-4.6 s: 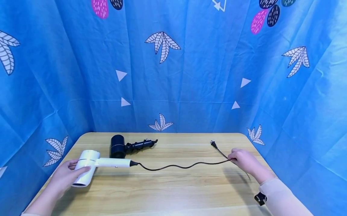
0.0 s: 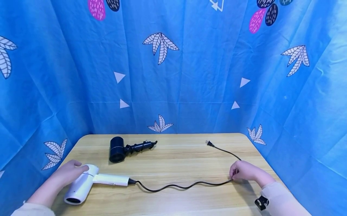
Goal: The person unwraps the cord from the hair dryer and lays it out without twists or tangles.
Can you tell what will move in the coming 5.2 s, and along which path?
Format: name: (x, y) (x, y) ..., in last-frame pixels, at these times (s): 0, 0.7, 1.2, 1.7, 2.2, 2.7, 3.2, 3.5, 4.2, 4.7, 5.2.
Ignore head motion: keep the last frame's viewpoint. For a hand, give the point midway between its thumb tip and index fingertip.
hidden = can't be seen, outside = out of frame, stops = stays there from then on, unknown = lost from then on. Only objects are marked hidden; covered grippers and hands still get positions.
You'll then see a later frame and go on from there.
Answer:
right hand: (231, 180) (228, 172) (225, 167) (221, 161) (217, 157) (212, 154) (207, 154) (204, 153) (193, 152) (185, 149) (178, 147)

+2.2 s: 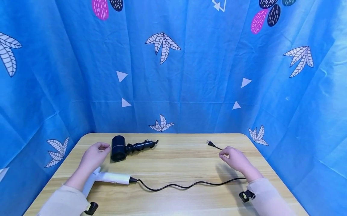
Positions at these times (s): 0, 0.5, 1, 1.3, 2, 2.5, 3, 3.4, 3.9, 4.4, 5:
left hand: (106, 147) (113, 147) (121, 146) (124, 144) (125, 142) (122, 140) (119, 139) (118, 138) (116, 139) (115, 140) (114, 142)
right hand: (218, 157) (213, 154) (208, 154) (205, 153) (194, 151) (185, 149) (179, 147) (174, 145) (168, 144) (162, 143) (154, 144)

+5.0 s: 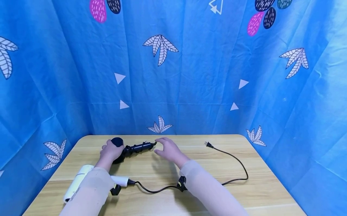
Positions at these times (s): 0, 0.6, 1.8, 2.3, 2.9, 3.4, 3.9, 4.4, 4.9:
black hair dryer with cord: (128, 150) (129, 150) (129, 151) (130, 151) (130, 153) (131, 153) (133, 154) stops
left hand: (112, 144) (112, 145) (113, 146) (114, 147) (115, 148) (116, 149) (120, 152) stops
right hand: (152, 146) (148, 147) (147, 149) (146, 149) (146, 151) (145, 151) (146, 154) (148, 156) (150, 156)

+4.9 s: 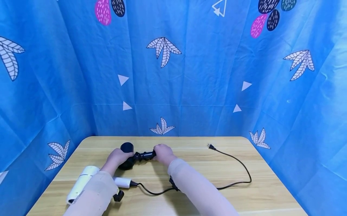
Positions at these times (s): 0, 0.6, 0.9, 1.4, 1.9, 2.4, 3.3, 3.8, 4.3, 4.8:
black hair dryer with cord: (137, 157) (140, 156) (142, 156) (144, 155) (146, 155) (149, 155) (153, 155) stops
left hand: (124, 155) (127, 155) (129, 154) (131, 154) (133, 153) (136, 153) (139, 151) stops
right hand: (152, 157) (155, 157) (156, 156) (158, 156) (161, 156) (165, 157) (169, 157) (171, 156) stops

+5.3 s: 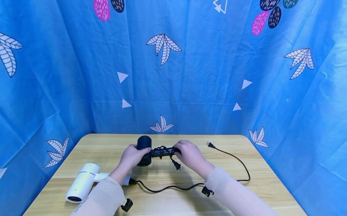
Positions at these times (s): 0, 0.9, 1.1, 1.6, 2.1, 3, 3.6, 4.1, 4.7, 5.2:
right hand: (172, 151) (169, 159) (169, 159) (168, 160) (170, 161) (173, 151) (170, 142) (169, 140) (172, 143) (174, 147)

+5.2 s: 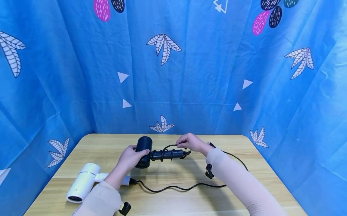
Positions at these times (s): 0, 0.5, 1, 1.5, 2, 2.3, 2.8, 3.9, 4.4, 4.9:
right hand: (174, 147) (176, 151) (178, 158) (175, 163) (176, 168) (177, 168) (177, 167) (177, 148) (174, 140) (173, 138)

